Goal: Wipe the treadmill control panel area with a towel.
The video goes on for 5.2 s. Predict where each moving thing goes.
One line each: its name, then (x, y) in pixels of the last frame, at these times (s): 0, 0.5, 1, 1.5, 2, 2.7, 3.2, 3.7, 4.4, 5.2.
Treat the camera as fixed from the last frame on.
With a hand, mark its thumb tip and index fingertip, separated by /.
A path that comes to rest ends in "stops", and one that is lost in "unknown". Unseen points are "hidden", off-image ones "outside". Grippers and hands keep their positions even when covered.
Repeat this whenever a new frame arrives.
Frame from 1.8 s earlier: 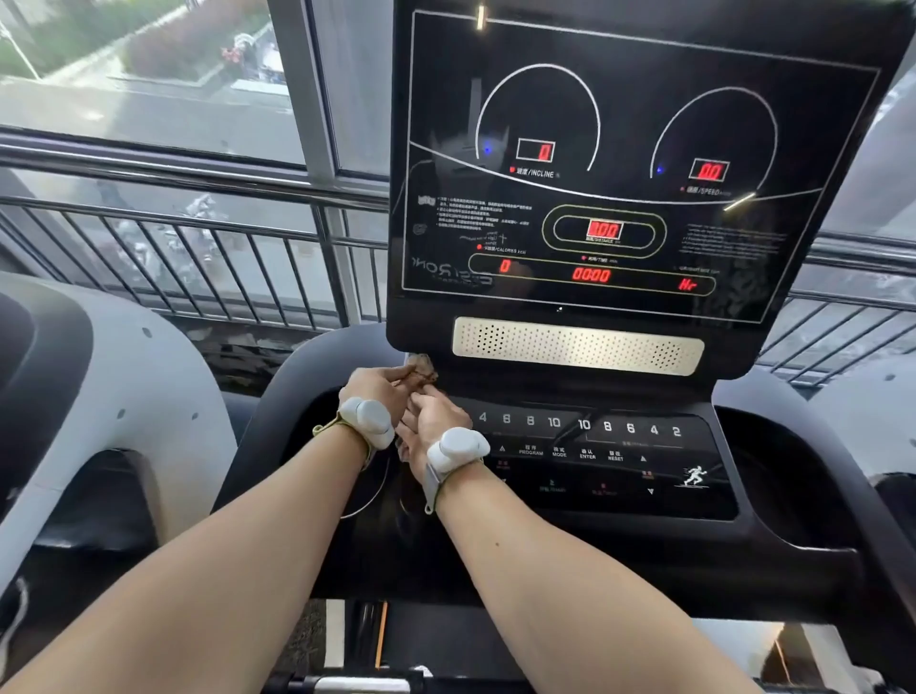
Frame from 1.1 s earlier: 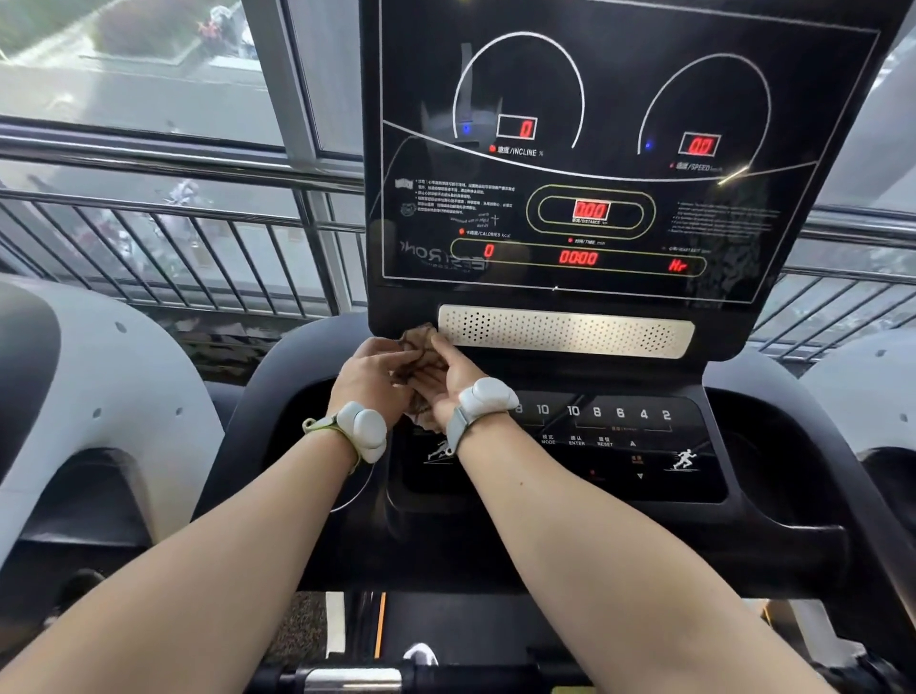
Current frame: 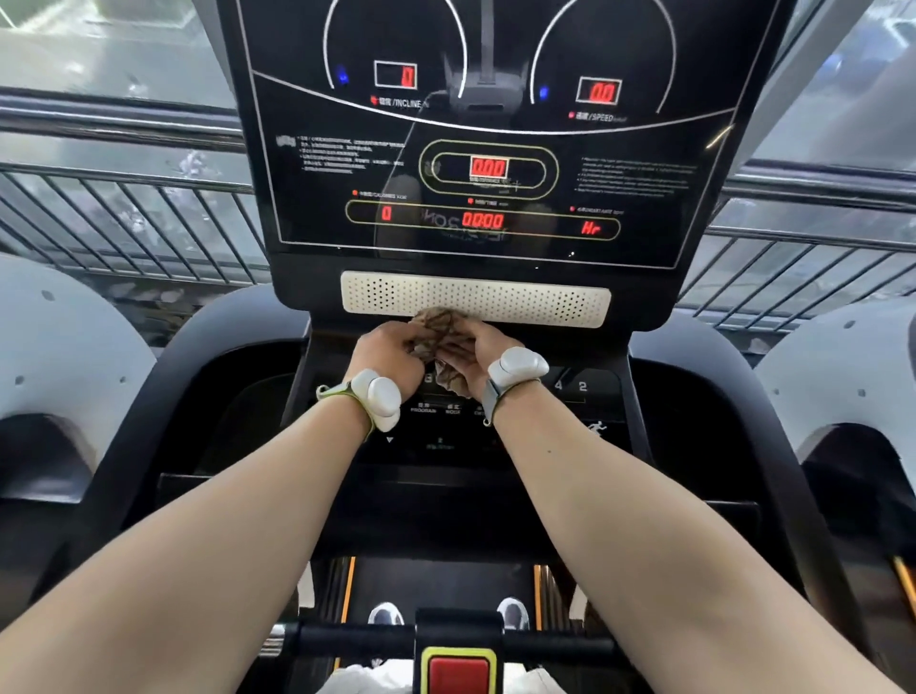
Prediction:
brown checkered towel: (438, 341) (545, 349) (623, 357) (666, 405) (692, 468) (749, 536) (738, 544) (745, 531) (669, 542) (519, 539)
left hand: (414, 354)/(435, 333) (523, 361)/(544, 354) (605, 375)/(624, 349) (638, 399)/(654, 396) (677, 461)/(687, 465) (740, 528)/(759, 517) (741, 532)/(751, 513) (740, 529)/(762, 521) (665, 549)/(664, 537) (499, 537)/(522, 531)
right hand: (452, 328)/(447, 335) (556, 332)/(550, 340) (636, 345)/(623, 348) (678, 400)/(650, 399) (695, 470)/(695, 484) (764, 528)/(736, 541) (746, 547)/(703, 565) (738, 539)/(711, 542) (645, 559)/(621, 535) (511, 549)/(493, 523)

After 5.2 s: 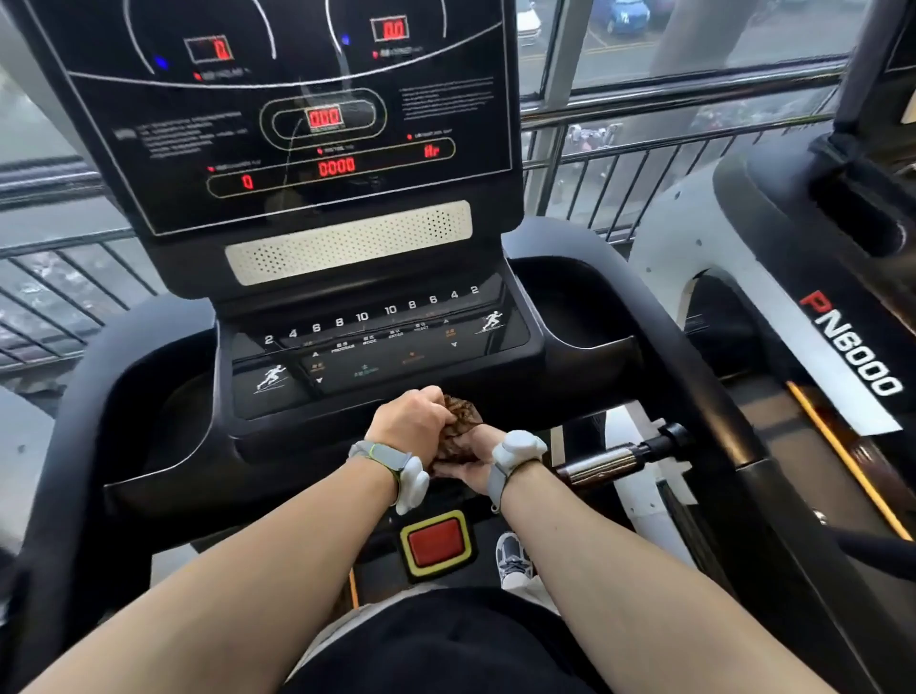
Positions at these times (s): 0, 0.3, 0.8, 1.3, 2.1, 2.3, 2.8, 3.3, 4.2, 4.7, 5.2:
brown checkered towel: (457, 424) (413, 438) (329, 461) (237, 484) (219, 438) (220, 427) (212, 388) (222, 354) (216, 396) (191, 412) (212, 378)
left hand: (438, 427)/(458, 418) (398, 439)/(408, 431) (312, 463)/(335, 450) (217, 482)/(238, 467) (200, 455)/(225, 438) (200, 441)/(225, 427) (199, 387)/(216, 381) (203, 369)/(226, 351) (201, 407)/(222, 388) (174, 439)/(198, 422) (180, 387)/(196, 387)
right hand: (452, 434)/(431, 419) (412, 449)/(392, 441) (320, 460)/(294, 465) (253, 498)/(216, 510) (196, 460)/(190, 474) (200, 443)/(188, 451) (191, 424)/(173, 422) (194, 393)/(179, 384) (212, 387)/(192, 402) stops

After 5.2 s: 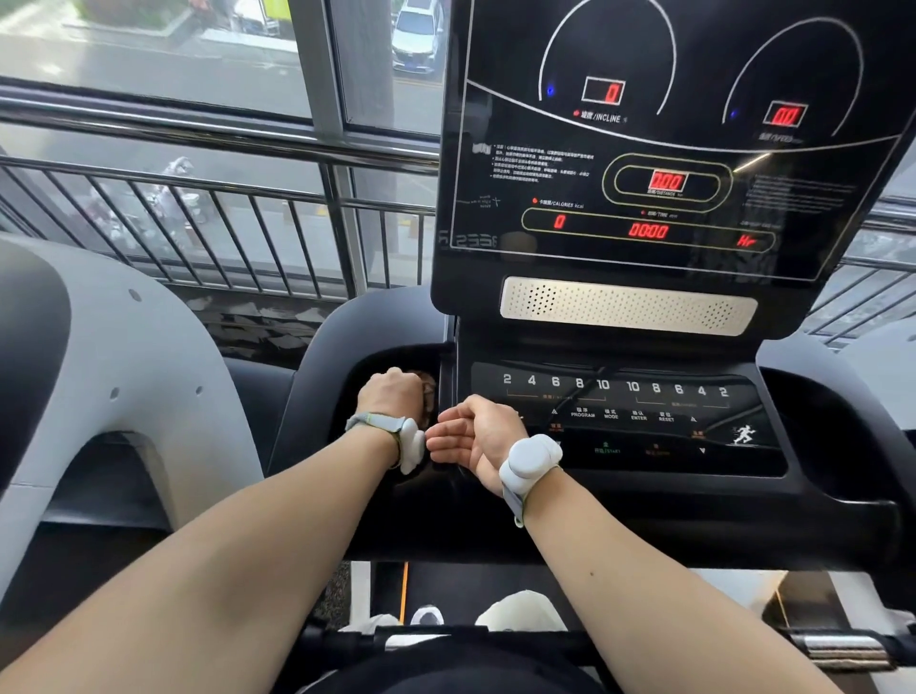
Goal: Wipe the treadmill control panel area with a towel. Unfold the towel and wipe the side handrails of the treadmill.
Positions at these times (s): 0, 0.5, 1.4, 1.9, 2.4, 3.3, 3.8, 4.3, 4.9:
brown checkered towel: (425, 393) (418, 437) (426, 395) (420, 433) (390, 439) (399, 375) (394, 360) (402, 325) (407, 339)
left hand: (399, 395)/(404, 396) (411, 439)/(411, 428) (397, 393)/(405, 390) (403, 448)/(411, 435) (400, 424)/(399, 411) (384, 342)/(375, 333) (378, 281)/(373, 280) (403, 268)/(399, 239) (427, 307)/(438, 287)
right hand: (460, 418)/(438, 426) (463, 420)/(443, 427) (465, 421)/(445, 428) (461, 421)/(441, 428) (454, 409)/(440, 413) (425, 353)/(417, 346) (429, 368)/(433, 364) (434, 330)/(445, 331) (418, 339)/(410, 355)

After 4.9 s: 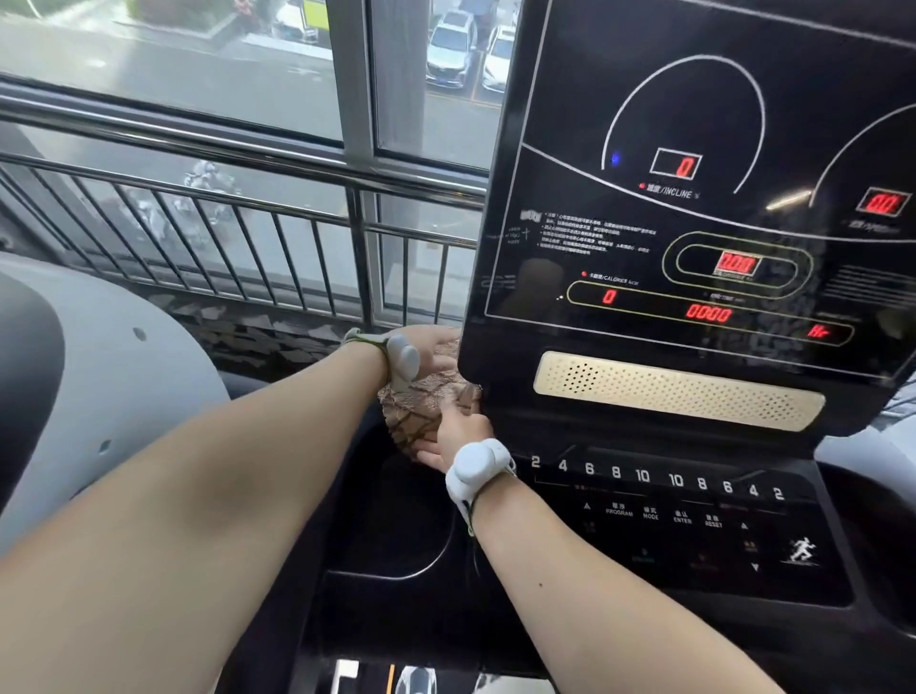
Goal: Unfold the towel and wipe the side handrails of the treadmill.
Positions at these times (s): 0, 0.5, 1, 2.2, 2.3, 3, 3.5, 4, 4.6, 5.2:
brown checkered towel: (426, 401) (429, 399) (392, 403) (308, 542) (303, 558) outside outside outside outside hidden
left hand: (451, 367)/(464, 344) (448, 361)/(453, 336) (389, 370)/(384, 339) (300, 511)/(296, 495) (295, 531)/(294, 512) outside outside outside outside unknown

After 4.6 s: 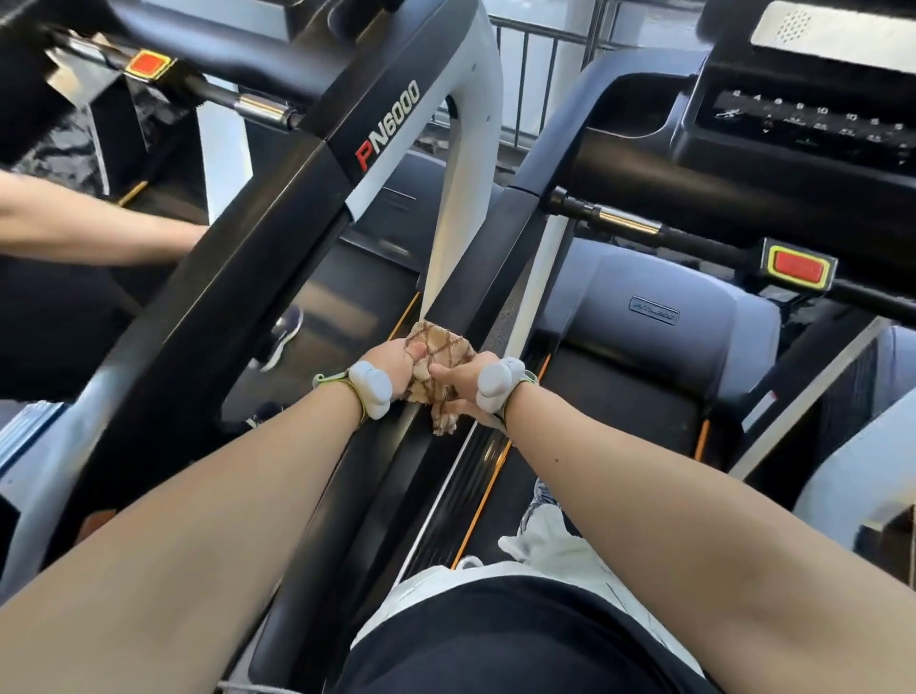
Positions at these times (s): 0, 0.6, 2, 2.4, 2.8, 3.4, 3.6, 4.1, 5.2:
brown checkered towel: (437, 369) (361, 502) (278, 693) (300, 612) (349, 517) (427, 435) (493, 393) (743, 339) outside
left hand: (420, 340)/(418, 360) (340, 479)/(351, 484) (252, 685)/(259, 661) (292, 588)/(303, 570) (348, 489)/(347, 473) (414, 404)/(393, 405) (473, 358)/(459, 359) (722, 317)/(682, 301) outside
right hand: (428, 366)/(444, 367) (342, 517)/(375, 500) outside (310, 602)/(320, 610) (353, 507)/(369, 499) (448, 423)/(450, 405) (516, 385)/(517, 378) (797, 316)/(789, 314) outside

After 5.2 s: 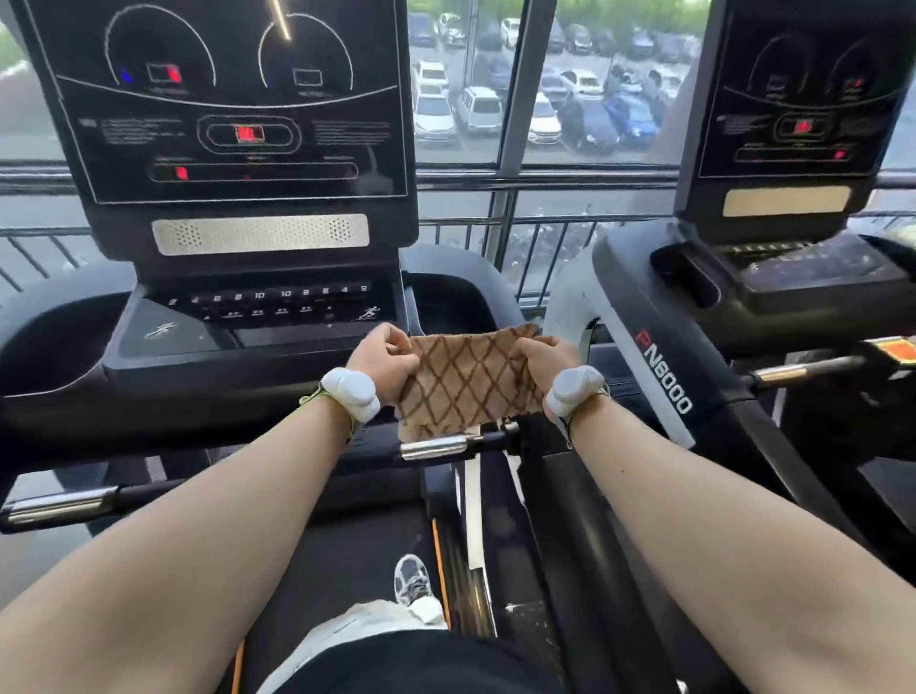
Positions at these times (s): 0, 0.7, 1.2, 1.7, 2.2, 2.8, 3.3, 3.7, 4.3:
brown checkered towel: (469, 379) (456, 276) (440, 262) (442, 272) (441, 278) (478, 292) (495, 314) (506, 333) (530, 387)
left hand: (410, 364)/(411, 353) (418, 288)/(422, 282) (416, 264)/(417, 271) (435, 265)/(422, 254) (434, 264)/(421, 257) (481, 288)/(474, 274) (496, 309)/(500, 300) (511, 333)/(510, 338) (519, 389)/(516, 389)
right hand: (515, 347)/(518, 344) (478, 244)/(480, 237) (438, 225)/(443, 225) (429, 256)/(421, 246) (428, 252)/(425, 246) (477, 283)/(479, 268) (505, 307)/(502, 304) (519, 328)/(511, 327) (542, 384)/(537, 380)

